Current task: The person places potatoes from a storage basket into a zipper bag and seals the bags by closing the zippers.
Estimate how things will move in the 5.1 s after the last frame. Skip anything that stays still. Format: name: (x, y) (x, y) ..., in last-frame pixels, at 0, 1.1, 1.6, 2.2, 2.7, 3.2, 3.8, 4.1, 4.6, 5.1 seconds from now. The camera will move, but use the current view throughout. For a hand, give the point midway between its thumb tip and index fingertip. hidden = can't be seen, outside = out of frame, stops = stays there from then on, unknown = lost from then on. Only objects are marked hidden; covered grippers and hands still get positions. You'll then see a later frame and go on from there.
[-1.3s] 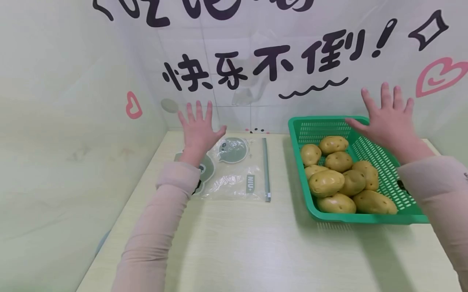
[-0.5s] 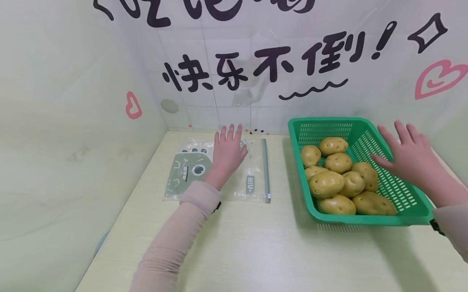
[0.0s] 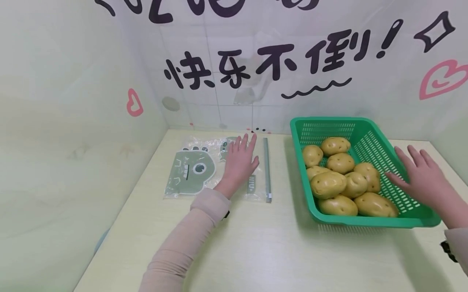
clear zipper bag with green dinosaur print: (219, 168) (219, 168) (219, 168) (219, 168) (219, 168) (219, 166) (221, 164) (219, 164) (217, 159) (216, 154)
left hand: (250, 145) (267, 168) (269, 174) (267, 178) (265, 175) (262, 173) (259, 174) (257, 171) (252, 162) (249, 155)
right hand: (383, 157) (386, 168) stops

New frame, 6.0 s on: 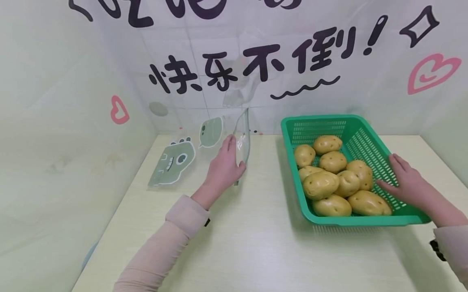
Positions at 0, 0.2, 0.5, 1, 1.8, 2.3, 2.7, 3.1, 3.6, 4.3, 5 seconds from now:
clear zipper bag with green dinosaur print: (201, 153) (202, 152) (204, 150) (210, 146) (228, 146) (236, 148) (240, 151) (236, 152) (236, 145) (234, 142) (231, 142)
left hand: (231, 149) (230, 146) (228, 143) (229, 141) (230, 138) (216, 140) (215, 142) (207, 135) (210, 128) (213, 123) (211, 123)
right hand: (375, 166) (374, 162) (357, 146) (292, 147) (253, 166) (261, 167) (276, 153) (272, 151) (262, 151) (262, 152) (303, 161)

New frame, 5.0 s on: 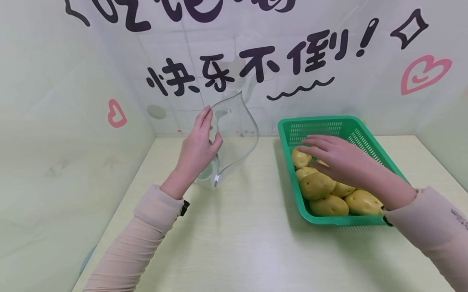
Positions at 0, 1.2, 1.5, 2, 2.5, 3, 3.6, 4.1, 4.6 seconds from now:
large yellow potato: (317, 186) (317, 186) (316, 185) (317, 185) (320, 177) (321, 158) (304, 142) (286, 134) (271, 127)
left hand: (208, 122) (215, 125) (215, 126) (216, 126) (216, 126) (218, 125) stops
right hand: (298, 158) (312, 186) (312, 186) (311, 186) (315, 179) (318, 161) (299, 144) (282, 135) (266, 127)

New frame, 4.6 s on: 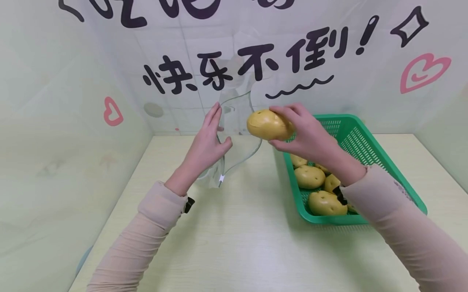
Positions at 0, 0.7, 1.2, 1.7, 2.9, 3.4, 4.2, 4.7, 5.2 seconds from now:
large yellow potato: (270, 126) (261, 123) (249, 133) (201, 166) (229, 168) (240, 167) (244, 166) stops
left hand: (218, 123) (221, 121) (215, 117) (207, 107) (205, 107) (208, 113) (208, 115) stops
right hand: (265, 126) (257, 126) (243, 134) (242, 161) (266, 137) (263, 142) (280, 142) (308, 151) (325, 165)

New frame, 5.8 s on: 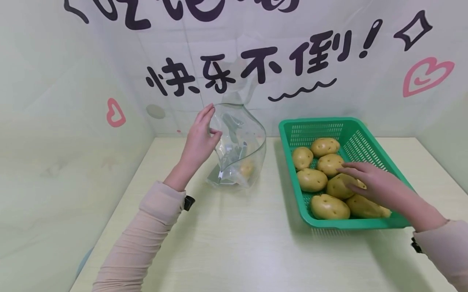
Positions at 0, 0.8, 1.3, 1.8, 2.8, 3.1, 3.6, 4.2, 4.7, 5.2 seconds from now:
yellow potato with dark eyes: (341, 187) (341, 187) (341, 187) (341, 186) (345, 180) (348, 167) (348, 147) (331, 126) (309, 116) (286, 119)
right hand: (337, 181) (333, 188) (335, 190) (333, 191) (340, 183) (344, 171) (345, 154) (330, 131) (307, 123) (283, 127)

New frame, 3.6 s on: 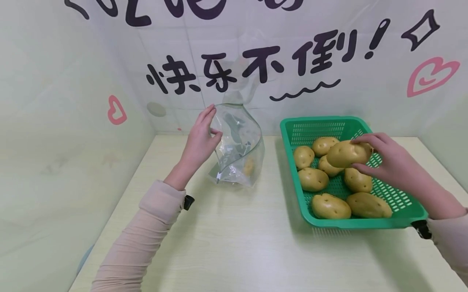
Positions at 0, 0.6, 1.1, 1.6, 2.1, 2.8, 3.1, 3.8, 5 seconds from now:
clear zipper bag with green dinosaur print: (237, 147) (235, 149) (235, 149) (236, 149) (236, 150) (236, 151) (236, 151) (236, 154) (234, 156)
yellow potato with dark eyes: (350, 153) (334, 132) (311, 122) (287, 124) (262, 125) (251, 136) (250, 137) (249, 180) (249, 180)
right hand: (346, 157) (331, 135) (309, 127) (284, 130) (259, 132) (242, 141) (240, 140) (244, 136) (247, 165)

